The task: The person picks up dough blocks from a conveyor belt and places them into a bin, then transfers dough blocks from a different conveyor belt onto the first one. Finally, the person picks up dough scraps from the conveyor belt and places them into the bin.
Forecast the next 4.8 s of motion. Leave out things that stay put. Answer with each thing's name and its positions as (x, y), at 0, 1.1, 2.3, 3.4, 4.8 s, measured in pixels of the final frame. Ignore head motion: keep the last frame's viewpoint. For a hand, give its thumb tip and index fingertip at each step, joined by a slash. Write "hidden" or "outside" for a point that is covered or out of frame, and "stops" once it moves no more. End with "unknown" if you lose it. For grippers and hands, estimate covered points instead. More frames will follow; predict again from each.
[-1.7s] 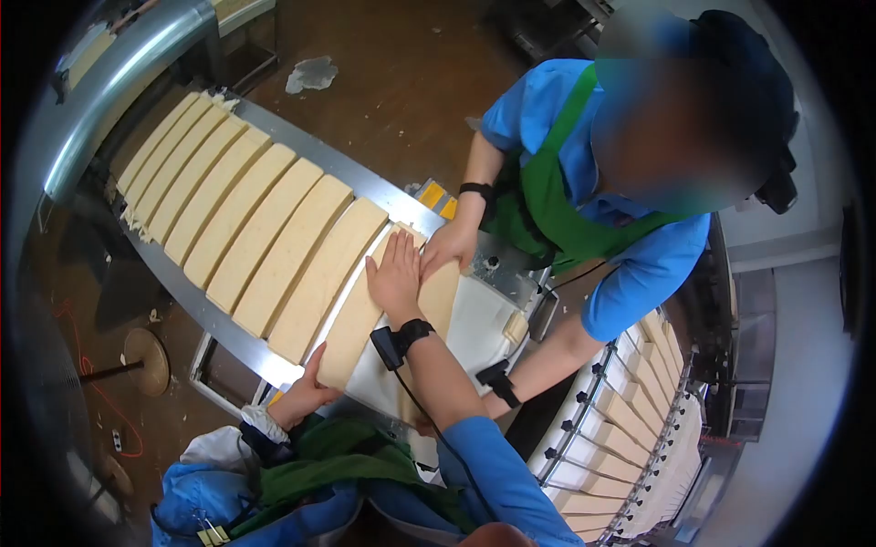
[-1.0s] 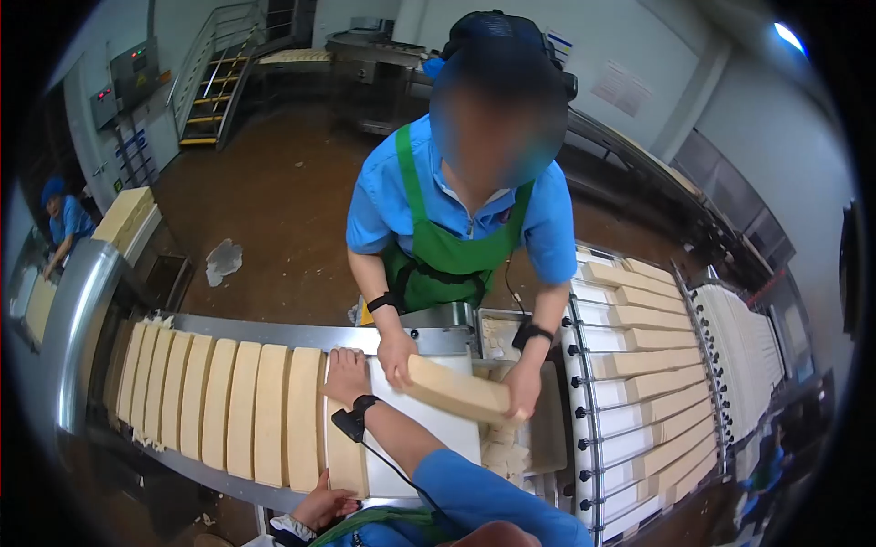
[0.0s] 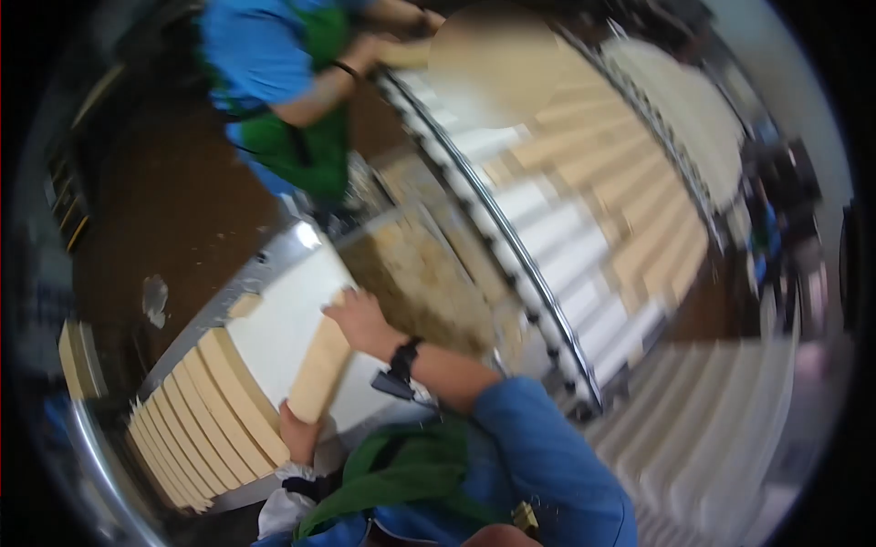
long dough block: (319, 369) (634, 339) hidden hidden (660, 311)
long dough block: (223, 414) (223, 414) (223, 414) (223, 414) (302, 383)
left hand: (321, 417)/(290, 397) (624, 371)/(616, 343) (397, 411)/(387, 400) (348, 432)/(330, 427) (317, 443)/(277, 413)
right hand: (343, 323)/(326, 310) (675, 331)/(680, 300) (511, 351)/(513, 318) (437, 359)/(424, 331) (291, 330)/(305, 293)

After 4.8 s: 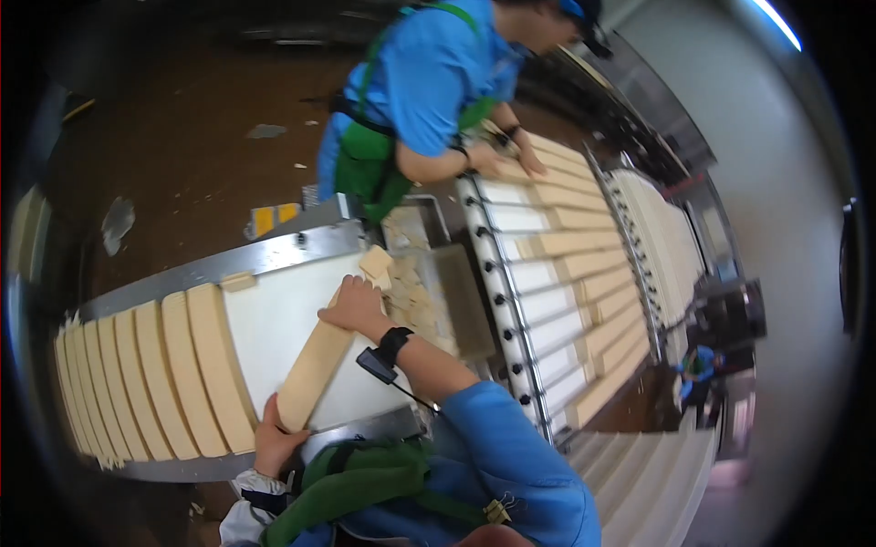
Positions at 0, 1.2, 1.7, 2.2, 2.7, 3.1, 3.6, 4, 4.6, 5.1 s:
long dough block: (312, 369) (547, 307) (594, 296) (600, 292) (578, 295) stops
long dough block: (189, 373) (189, 373) (189, 373) (189, 373) (189, 373) (230, 371) (236, 388) (270, 374) (354, 383) (569, 334)
left hand: (306, 433)/(273, 392) (539, 312)/(522, 288) (544, 306)/(527, 286) (542, 308)/(532, 281) (377, 388)/(368, 372) (280, 444)/(243, 440) (269, 447)/(236, 430) (282, 435)/(250, 411) (329, 419)/(307, 390) (559, 362)/(545, 330)
right hand: (325, 314)/(346, 287) (564, 282)/(575, 291) (552, 303)/(554, 290) (534, 311)/(541, 289) (529, 303)/(542, 278) (304, 381)/(287, 360) (203, 334)/(201, 302) (260, 310)/(279, 284) (408, 370)/(399, 348) (591, 339)/(585, 314)

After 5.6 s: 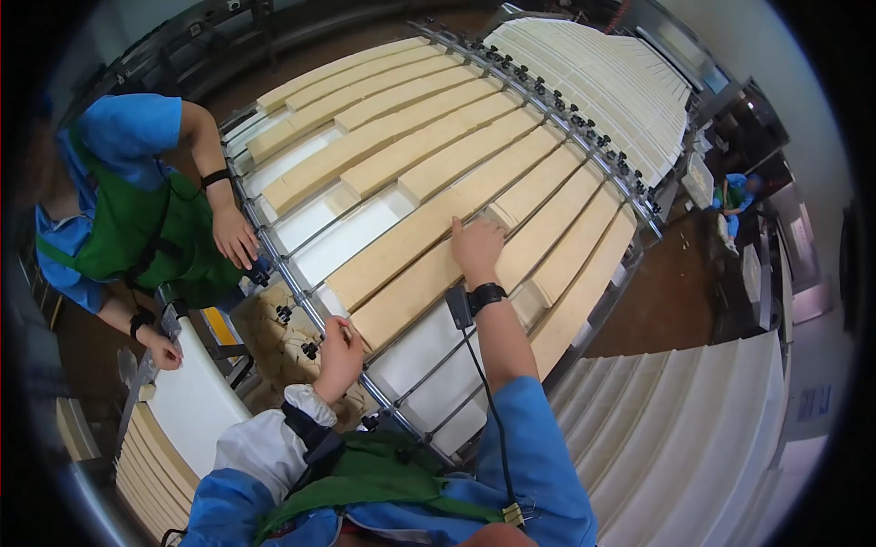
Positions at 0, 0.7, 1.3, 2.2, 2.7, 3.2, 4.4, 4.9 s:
long dough block: (408, 294) (469, 241) stops
long dough block: (163, 453) (163, 453) (176, 447) (180, 454) (206, 435) (293, 408) (487, 348) (531, 300)
small dough scrap: (350, 332) (292, 339) hidden hidden hidden hidden hidden hidden
small dough scrap: hidden hidden hidden hidden hidden hidden (444, 398) (381, 402)
left hand: (354, 334)/(344, 323) (290, 349)/(274, 323) (215, 490)/(199, 491) (202, 491)/(195, 479) (213, 481)/(190, 457) (265, 457)/(240, 420) (448, 396)/(437, 380) (376, 405)/(369, 382)
right hand: (452, 221)/(487, 221) (392, 316)/(407, 266) (177, 418)/(160, 401) (142, 423)/(135, 406) (216, 428)/(195, 372) (342, 390)/(325, 359) (507, 305)/(533, 289) (451, 380)/(472, 330)

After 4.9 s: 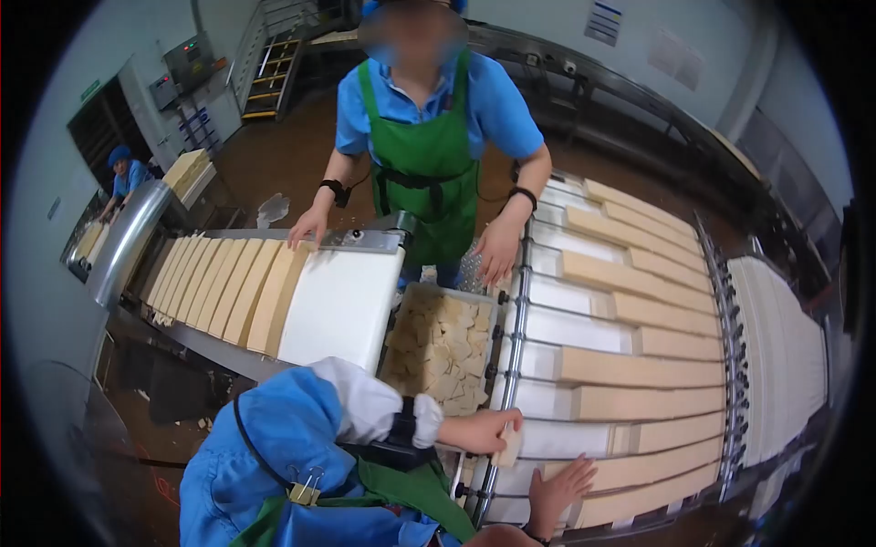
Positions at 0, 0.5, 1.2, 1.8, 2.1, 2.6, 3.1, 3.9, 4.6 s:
long dough block: (252, 291) (252, 291) (258, 306) (265, 306) (300, 317) (354, 320) (541, 320) (614, 332) (614, 332)
left hand: (503, 443)/(515, 426) (314, 353)/(311, 338) (245, 344)/(236, 330) (255, 348)/(247, 332) (262, 343)/(262, 314) (316, 334)/(314, 308) (501, 323)/(502, 283) (514, 309)/(513, 292) (272, 347)/(272, 347)
right hand: (538, 476)/(588, 456) (484, 403)/(510, 361) (252, 258)/(262, 239) (266, 256)/(278, 245) (319, 284)/(350, 274) (401, 322)/(402, 299) (578, 317)/(605, 313) (514, 423)/(528, 414) (329, 341)/(331, 322)

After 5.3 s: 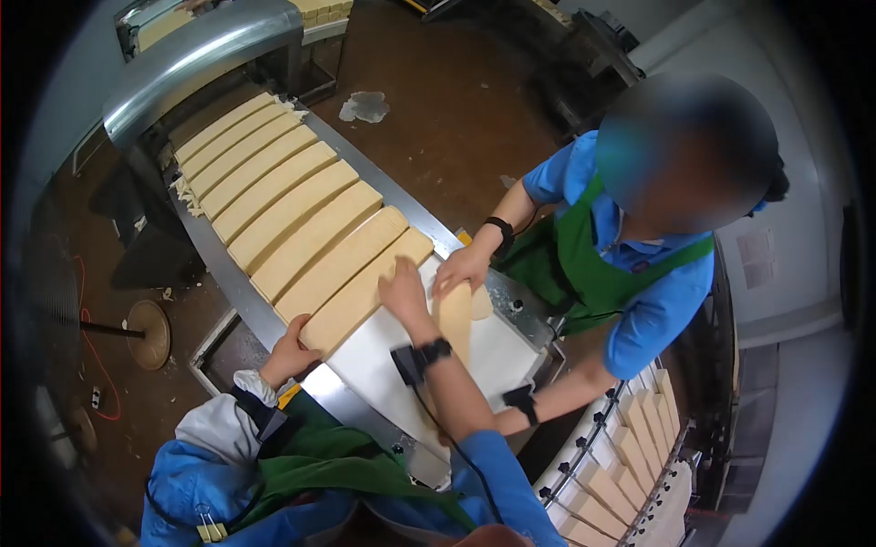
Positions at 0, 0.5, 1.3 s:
long dough block: (363, 291) (352, 306) (419, 383)
left hand: (318, 353)/(306, 317) (327, 355)/(311, 313) (370, 388)/(385, 349)
right hand: (381, 276)/(399, 255) (390, 241)/(408, 231) (445, 419)/(488, 389)

